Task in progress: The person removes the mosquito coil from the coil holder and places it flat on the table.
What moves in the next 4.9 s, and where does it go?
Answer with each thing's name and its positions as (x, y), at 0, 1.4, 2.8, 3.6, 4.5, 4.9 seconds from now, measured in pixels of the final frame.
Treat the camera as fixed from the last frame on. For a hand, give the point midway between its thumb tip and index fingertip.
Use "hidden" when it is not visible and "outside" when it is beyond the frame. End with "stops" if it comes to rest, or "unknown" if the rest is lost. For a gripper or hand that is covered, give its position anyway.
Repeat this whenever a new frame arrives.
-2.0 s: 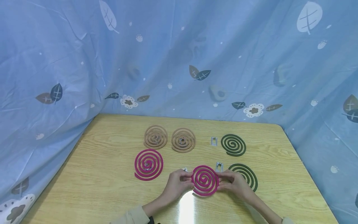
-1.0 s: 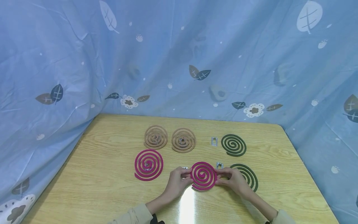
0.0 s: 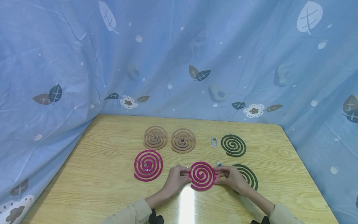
left hand: (193, 176) (193, 175) (187, 160) (181, 145) (177, 140) (176, 140)
right hand: (215, 177) (214, 177) (210, 170) (199, 151) (196, 142) (196, 141)

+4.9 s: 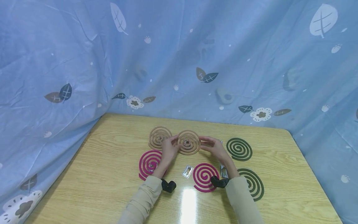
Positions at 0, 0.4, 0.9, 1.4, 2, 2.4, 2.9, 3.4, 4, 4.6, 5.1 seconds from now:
tan mosquito coil: (189, 142) (188, 143) (188, 142) (189, 142) (192, 144) (195, 143) (200, 146) (204, 148) stops
left hand: (181, 141) (181, 141) (181, 141) (180, 140) (183, 141) (186, 142) (191, 146) (194, 149) (195, 151) (197, 148) (197, 149)
right hand: (201, 143) (202, 142) (201, 142) (201, 141) (205, 144) (208, 145) (214, 149) (218, 151) stops

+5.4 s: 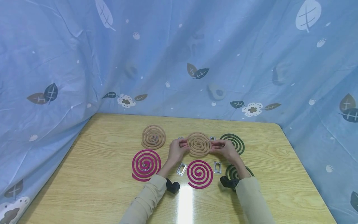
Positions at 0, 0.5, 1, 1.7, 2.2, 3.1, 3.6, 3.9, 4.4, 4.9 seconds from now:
left hand: (190, 145) (190, 144) (189, 145) (188, 145) (188, 144) (188, 143) (185, 149) (181, 158) (168, 171) (149, 171)
right hand: (212, 148) (211, 146) (210, 146) (209, 146) (210, 146) (211, 144) (209, 150) (203, 159) (181, 171) (168, 173)

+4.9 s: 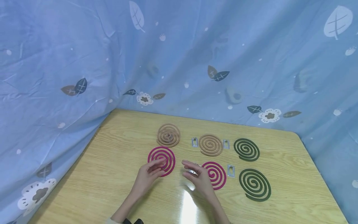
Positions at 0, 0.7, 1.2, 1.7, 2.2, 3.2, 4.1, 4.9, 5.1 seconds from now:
magenta mosquito coil: (161, 161) (161, 162) (160, 162) (161, 161) (162, 161) (175, 165) (178, 176) stops
left hand: (164, 167) (151, 160) (150, 159) (151, 158) (152, 159) (164, 166) (166, 176) stops
right hand: (183, 170) (174, 166) (173, 164) (173, 164) (174, 163) (189, 167) (191, 177) stops

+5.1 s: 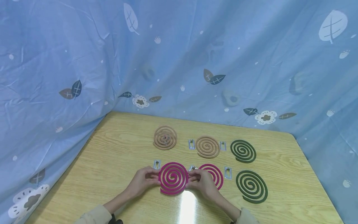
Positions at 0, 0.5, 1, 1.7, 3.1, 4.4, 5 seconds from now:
left hand: (161, 180) (161, 175) (162, 174) (162, 173) (162, 174) (157, 145) (153, 133)
right hand: (187, 181) (186, 178) (186, 177) (185, 176) (189, 172) (178, 147) (178, 140)

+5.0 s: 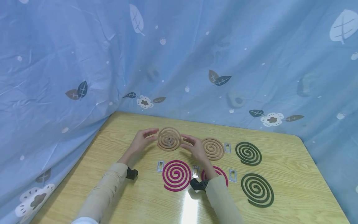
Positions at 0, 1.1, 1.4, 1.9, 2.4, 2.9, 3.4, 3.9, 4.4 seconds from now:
tan mosquito coil: (169, 139) (167, 139) (167, 138) (168, 141) (171, 143) (175, 146) (179, 147) stops
left hand: (157, 134) (159, 137) (158, 137) (158, 139) (161, 142) (164, 143) (168, 145) (171, 146) (171, 146)
right hand: (182, 141) (178, 141) (178, 140) (180, 142) (183, 145) (186, 148) (191, 149) stops

